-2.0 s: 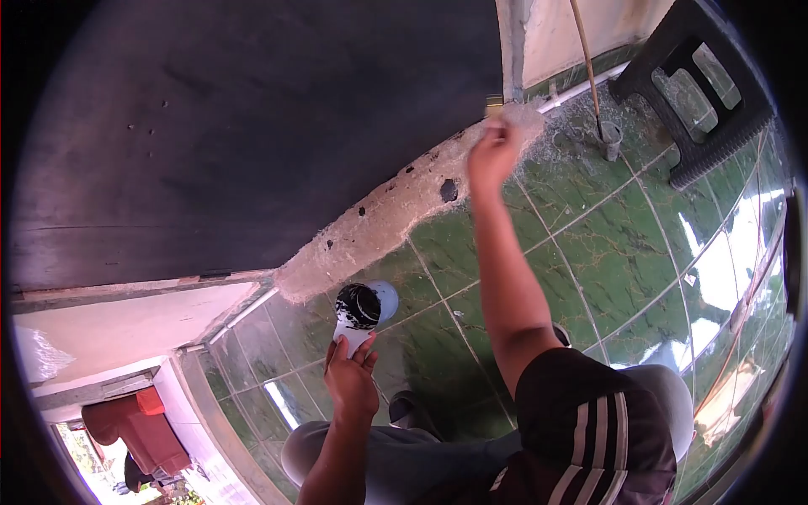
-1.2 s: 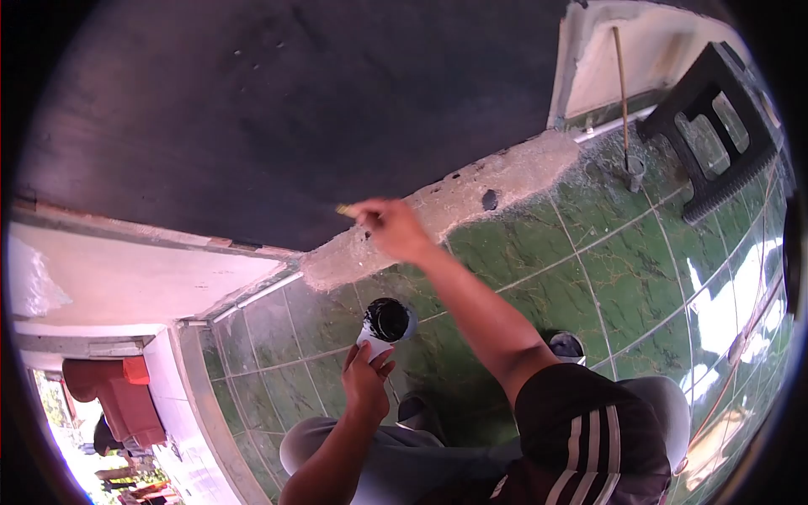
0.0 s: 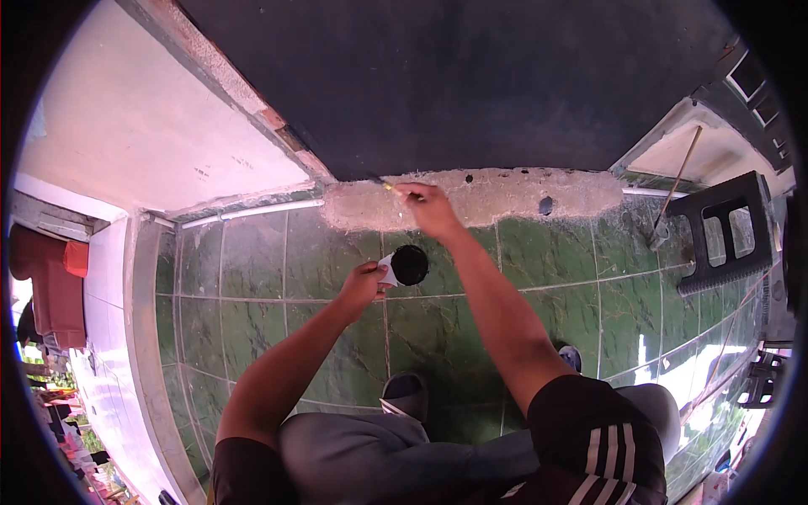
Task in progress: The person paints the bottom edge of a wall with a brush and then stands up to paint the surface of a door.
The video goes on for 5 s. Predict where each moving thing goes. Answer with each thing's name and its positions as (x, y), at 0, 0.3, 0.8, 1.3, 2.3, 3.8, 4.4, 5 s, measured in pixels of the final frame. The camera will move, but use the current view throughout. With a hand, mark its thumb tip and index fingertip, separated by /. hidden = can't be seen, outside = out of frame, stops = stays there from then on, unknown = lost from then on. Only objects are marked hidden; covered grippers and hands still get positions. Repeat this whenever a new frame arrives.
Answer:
paintbrush with red-tipped wooden handle: (390, 187) (532, 172) (476, 151) (469, 164) (447, 186) (515, 150) (563, 139) (564, 129)
small plastic cup of black paint: (408, 265) (407, 265) (408, 264) (411, 263) (413, 262) (412, 264) (412, 265) (426, 259)
left hand: (385, 267)/(390, 269) (383, 266)/(388, 268) (385, 266)/(390, 269) (387, 264)/(392, 264) (388, 248)/(394, 265) (384, 256)/(390, 269) (385, 258)/(395, 271) (401, 248)/(408, 262)
right hand: (410, 193)/(405, 182) (528, 180)/(529, 174) (482, 159)/(480, 153) (477, 175)/(474, 167) (453, 194)/(450, 186) (516, 157)/(517, 151) (567, 149)/(564, 144) (573, 137)/(568, 133)

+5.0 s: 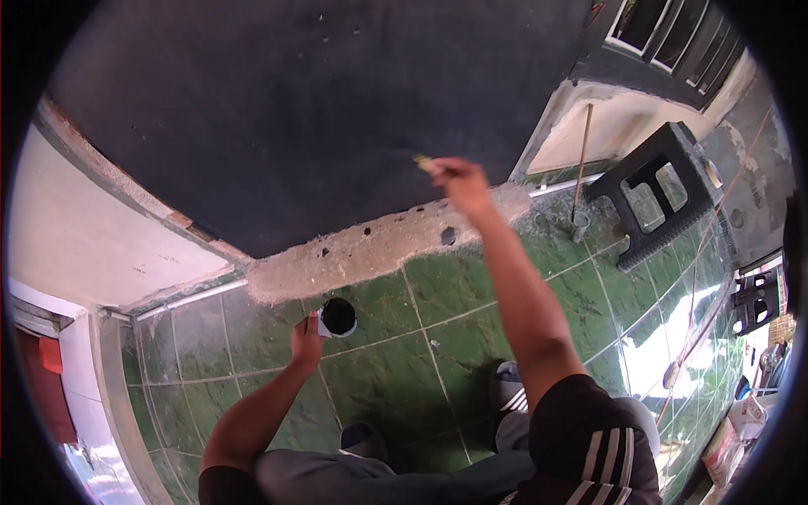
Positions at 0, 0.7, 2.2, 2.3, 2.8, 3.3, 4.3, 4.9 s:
paintbrush with red-tipped wooden handle: (425, 164) (507, 124) (276, 216) (239, 192) (225, 177) (234, 178) (294, 253) (324, 234)
small plastic cup of black paint: (337, 317) (397, 296) (385, 294) (385, 290) (373, 306) (374, 307) (384, 258) (363, 220)
left hand: (311, 312)/(323, 323) (376, 294)/(381, 306) (267, 215)/(270, 219) (229, 195)/(236, 193) (219, 190)/(228, 181) (225, 186)/(237, 182) (291, 248)/(293, 252) (323, 228)/(321, 235)
right hand: (436, 170)/(431, 167) (519, 131)/(516, 125) (399, 296)/(392, 283) (399, 305)/(392, 292) (416, 319)/(408, 312) (418, 307)/(412, 295) (398, 237)/(399, 235) (383, 210)/(383, 208)

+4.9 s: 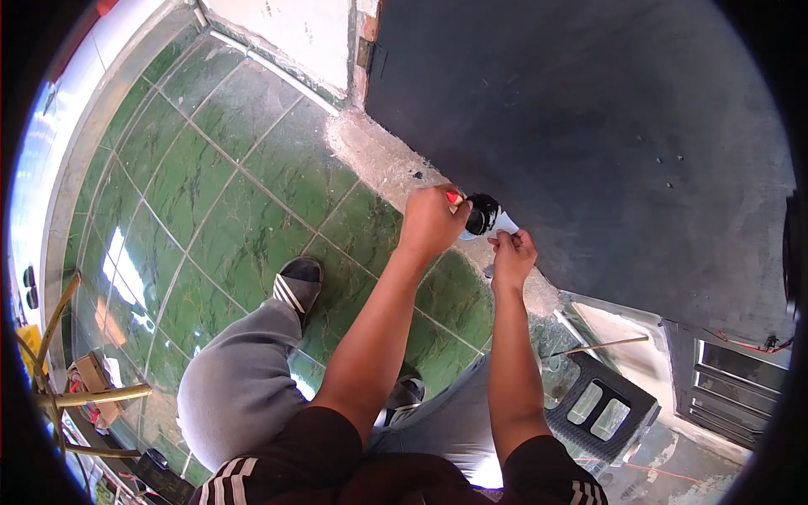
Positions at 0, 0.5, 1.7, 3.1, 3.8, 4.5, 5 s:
paintbrush with red-tipped wooden handle: (462, 205) (464, 190) (501, 104) (462, 163) (469, 189) (466, 162) (463, 151)
small plastic cup of black paint: (482, 216) (480, 223) (432, 254) (412, 270) (491, 219) (491, 219) (480, 242)
left hand: (468, 202)/(458, 200) (457, 182)/(457, 186) (489, 106)/(490, 105) (457, 157)/(459, 159) (481, 191)/(472, 188) (461, 151)/(459, 158) (462, 147)/(459, 149)
right hand: (502, 232)/(503, 229) (498, 238)/(501, 236) (462, 268)/(466, 267) (441, 273)/(443, 271) (517, 235)/(518, 234) (514, 238)/(516, 234) (489, 251)/(491, 249)

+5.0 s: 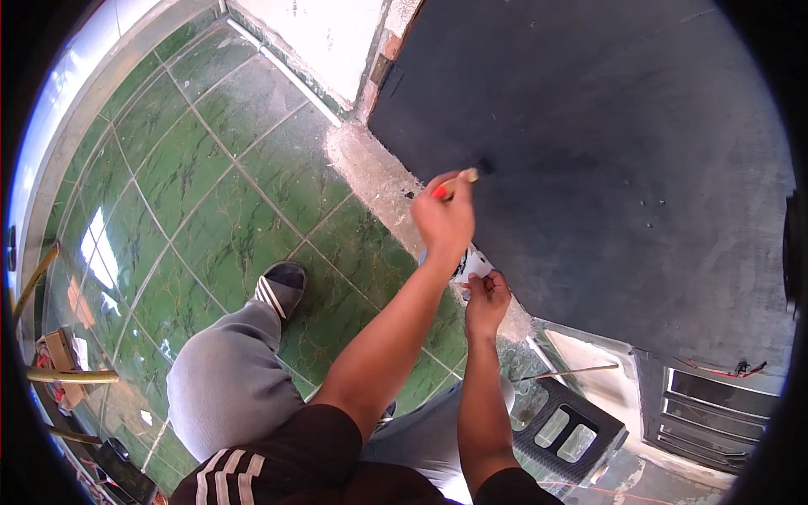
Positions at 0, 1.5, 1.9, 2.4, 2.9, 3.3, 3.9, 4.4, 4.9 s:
paintbrush with red-tipped wooden handle: (465, 178) (458, 171) (558, 156) (560, 284) (542, 316) (675, 379) (619, 379) (566, 344) (558, 351)
small plastic cup of black paint: (467, 265) (437, 280) (465, 299) (479, 359) (486, 387) (484, 389) (475, 392) stops
left hand: (465, 174)/(461, 176) (451, 165)/(451, 166) (545, 157)/(537, 143) (563, 287)/(560, 279) (536, 320)/(538, 314) (666, 380)/(667, 382) (608, 379)/(615, 380) (556, 346)/(561, 343) (547, 352)/(552, 350)
right hand: (475, 274)/(477, 272) (457, 293)/(461, 295) (485, 307)/(489, 303) (494, 367)/(498, 362) (493, 399)/(497, 394) (489, 400)/(494, 395) (480, 401)/(484, 394) stops

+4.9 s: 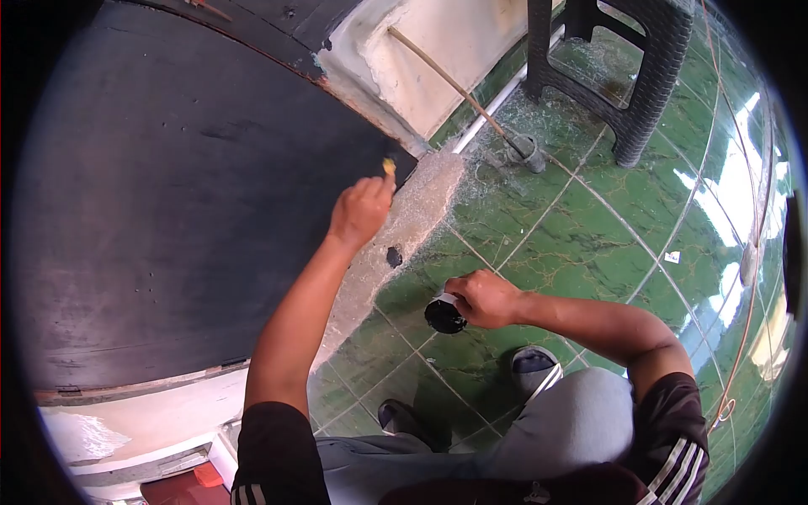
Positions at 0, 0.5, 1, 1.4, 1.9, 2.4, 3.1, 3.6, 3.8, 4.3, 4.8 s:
paintbrush with red-tipped wooden handle: (389, 167) (363, 160) (359, 153) (197, 186) (182, 265) (195, 308) (71, 307) hidden (51, 383) (144, 472) hidden
small plastic cup of black paint: (446, 314) (440, 328) (439, 336) (441, 343) (435, 357) (430, 335) (411, 344) (317, 350) (193, 400) (117, 392) hidden
left hand: (388, 191)/(388, 179) (368, 175)/(364, 166) (372, 170)/(367, 169) (194, 183)/(195, 184) (195, 284)/(187, 271) (199, 324)/(201, 316) (76, 316)/(77, 313) unknown
right hand: (463, 303)/(455, 297) (456, 315)/(447, 309) (455, 323)/(445, 316) (455, 327)/(450, 318) (447, 339)/(445, 331) (442, 318)/(441, 307) (419, 325)/(420, 313) (321, 323)/(321, 311) (178, 364)/(175, 352) (111, 387)/(114, 383) unknown

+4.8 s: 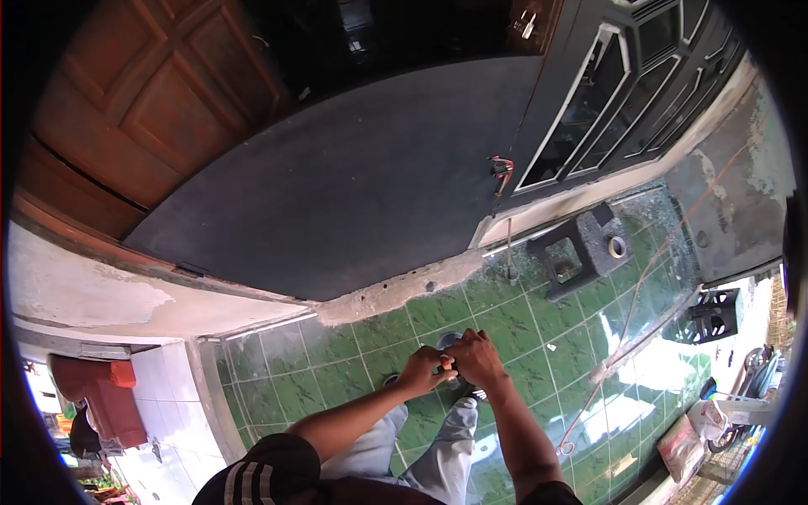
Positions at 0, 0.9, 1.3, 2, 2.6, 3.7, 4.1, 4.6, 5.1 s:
paintbrush with red-tipped wooden handle: (451, 370) (471, 408) (490, 389) (396, 371) (400, 386) (341, 446) (324, 389) (359, 253) (354, 216)
small plastic cup of black paint: (452, 347) (472, 386) (454, 377) (396, 368) (399, 376) (344, 421) (303, 358) (271, 329) (255, 332)
left hand: (454, 375)/(449, 365) (474, 403)/(470, 395) (450, 387)/(448, 377) (383, 378)/(383, 367) (382, 379)/(386, 382) (326, 419)/(331, 420) (281, 356)/(285, 357) (249, 325)/(254, 326) (233, 328)/(238, 328)
right hand: (455, 358)/(449, 356) (476, 398)/(475, 394) (504, 392)/(505, 386) (395, 374)/(397, 364) (401, 395)/(405, 389) (344, 450)/(346, 449) (341, 408)/(340, 404) (376, 279)/(372, 274) (366, 224)/(367, 223)

